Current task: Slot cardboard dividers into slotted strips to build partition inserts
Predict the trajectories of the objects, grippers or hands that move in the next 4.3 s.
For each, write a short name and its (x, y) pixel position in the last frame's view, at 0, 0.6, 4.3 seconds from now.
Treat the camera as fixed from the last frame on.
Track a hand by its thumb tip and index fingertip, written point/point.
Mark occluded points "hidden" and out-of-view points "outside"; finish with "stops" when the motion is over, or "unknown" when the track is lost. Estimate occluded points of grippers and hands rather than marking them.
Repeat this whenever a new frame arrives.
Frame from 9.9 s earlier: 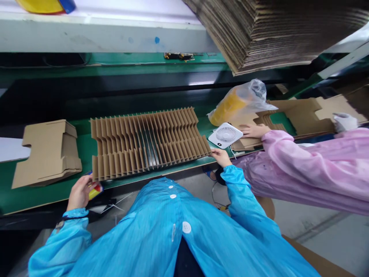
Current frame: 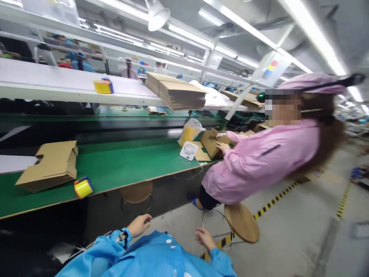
left hand: (153, 225)/(153, 223) (131, 203)/(130, 206) (278, 259)/(278, 260)

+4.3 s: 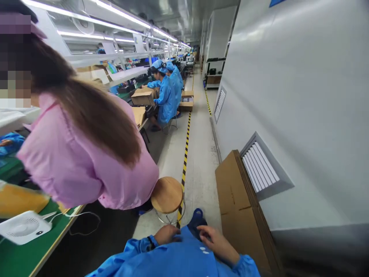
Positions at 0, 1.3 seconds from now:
right hand: (202, 237)/(195, 229) (159, 115)/(155, 116)

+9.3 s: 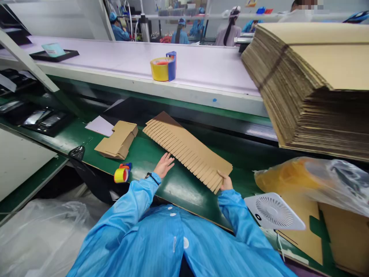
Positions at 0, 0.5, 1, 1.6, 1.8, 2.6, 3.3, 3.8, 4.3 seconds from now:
stack of slotted cardboard strips: (187, 150) (196, 142) (201, 137) (201, 136) (201, 140) stops
slotted cardboard strip: hidden hidden hidden hidden hidden hidden hidden (190, 144) (183, 156)
left hand: (172, 159)/(169, 152) (137, 190)/(137, 188) (147, 184)/(146, 183) (150, 187)/(147, 185) (151, 186)/(149, 184) (144, 180)/(139, 167) (138, 199)/(141, 192) (107, 150)/(97, 150) (106, 147)/(92, 146)

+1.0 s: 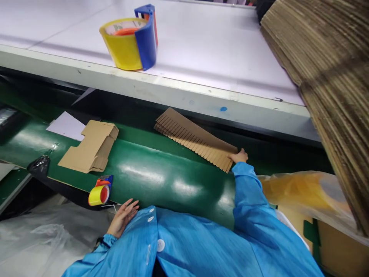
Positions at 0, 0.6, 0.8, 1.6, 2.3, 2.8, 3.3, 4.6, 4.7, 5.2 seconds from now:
slotted cardboard strip: hidden hidden hidden hidden hidden (183, 150) (174, 163) stops
notched cardboard divider pieces: (90, 145) (90, 145) (90, 145) (90, 145) (90, 145) (90, 145) (88, 146) (88, 145) (85, 146) (78, 145)
left hand: (132, 206)/(132, 199) (135, 210)/(133, 203) (137, 209)/(135, 202) (129, 195)/(122, 181) (122, 223)/(126, 213) (77, 164)/(63, 164) (76, 158)/(55, 159) (63, 162)/(54, 162) (59, 162)/(53, 161) (63, 159)/(55, 157)
right hand: (226, 148)/(227, 147) (193, 159)/(198, 140) (199, 160)/(196, 145) (187, 189)/(182, 177) (201, 152)/(200, 152) (198, 161)/(199, 159) (191, 172)/(191, 171) stops

